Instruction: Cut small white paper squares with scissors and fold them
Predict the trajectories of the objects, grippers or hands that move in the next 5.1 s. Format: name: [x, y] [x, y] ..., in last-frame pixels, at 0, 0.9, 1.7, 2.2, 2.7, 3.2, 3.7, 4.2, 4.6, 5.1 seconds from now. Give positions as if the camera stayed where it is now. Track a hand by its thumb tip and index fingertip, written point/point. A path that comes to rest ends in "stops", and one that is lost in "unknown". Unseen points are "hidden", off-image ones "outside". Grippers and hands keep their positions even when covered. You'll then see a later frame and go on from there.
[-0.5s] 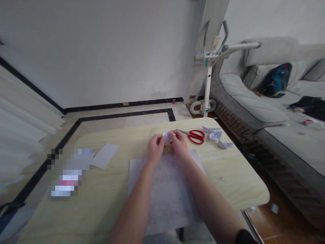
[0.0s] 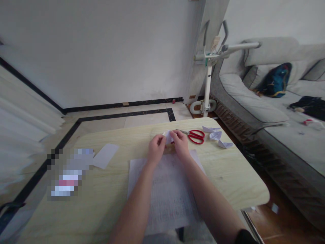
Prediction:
right hand: [171, 132]/[170, 135] [166, 137]/[165, 136] [170, 132]/[167, 134] [167, 137]/[166, 133] [168, 137]/[167, 134] [166, 136]/[166, 138] [168, 136]/[170, 139] stops

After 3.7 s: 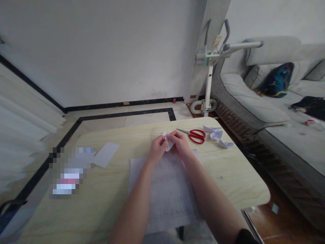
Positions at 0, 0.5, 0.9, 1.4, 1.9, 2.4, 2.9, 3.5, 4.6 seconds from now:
folded white paper piece: [168, 141] [168, 141] [167, 139] [168, 141] [167, 139] [162, 135] stops
left hand: [168, 139]/[169, 144] [169, 140]/[168, 145] [166, 137]/[168, 141] [169, 139]/[169, 145] [167, 137]/[168, 141] [162, 133]/[163, 139] [164, 135]/[165, 139] [163, 134]/[165, 138] [165, 136]/[166, 137]
right hand: [168, 135]/[171, 138] [169, 134]/[171, 137] [170, 133]/[169, 136] [170, 135]/[171, 137] [170, 133]/[170, 137] [168, 134]/[168, 134] [169, 134]/[170, 131] [167, 136]/[166, 131] [170, 132]/[169, 136]

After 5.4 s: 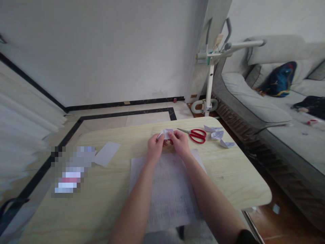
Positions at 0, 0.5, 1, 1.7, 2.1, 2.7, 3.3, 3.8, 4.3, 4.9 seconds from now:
right hand: [169, 132]/[170, 138] [169, 132]/[170, 138] [170, 132]/[170, 138] [171, 132]/[170, 138] [172, 131]/[167, 133] [169, 134]/[169, 135] [169, 135]/[170, 137] [169, 134]/[170, 136] [169, 135]/[170, 136] [167, 137]/[167, 131]

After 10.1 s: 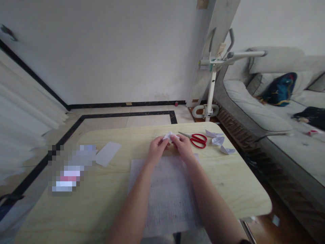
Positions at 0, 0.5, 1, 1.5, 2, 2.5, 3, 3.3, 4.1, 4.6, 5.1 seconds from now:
left hand: [169, 138]/[169, 143] [166, 137]/[168, 144] [167, 137]/[168, 140] [166, 137]/[166, 141] [169, 139]/[168, 144] [165, 137]/[167, 143] [170, 140]/[171, 147] [169, 139]/[170, 146] [168, 138]/[169, 139] [167, 137]/[165, 135] [171, 139]/[171, 143]

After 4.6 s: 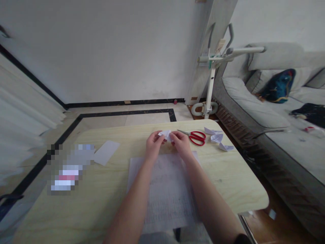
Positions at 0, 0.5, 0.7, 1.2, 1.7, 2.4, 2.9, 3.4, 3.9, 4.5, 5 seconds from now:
left hand: [166, 135]/[164, 132] [169, 137]/[170, 141] [168, 137]/[170, 141] [166, 137]/[168, 141] [167, 138]/[169, 142] [167, 137]/[169, 140] [163, 136]/[164, 137] [162, 135]/[162, 135] [163, 135]/[163, 134] [168, 137]/[169, 136] [168, 137]/[169, 140]
right hand: [171, 135]/[170, 136] [171, 134]/[171, 139] [171, 134]/[170, 138] [170, 135]/[169, 139] [171, 134]/[170, 138] [172, 134]/[170, 137] [169, 137]/[170, 131] [165, 141]/[170, 135] [167, 138]/[167, 131] [170, 134]/[169, 135] [170, 134]/[169, 134]

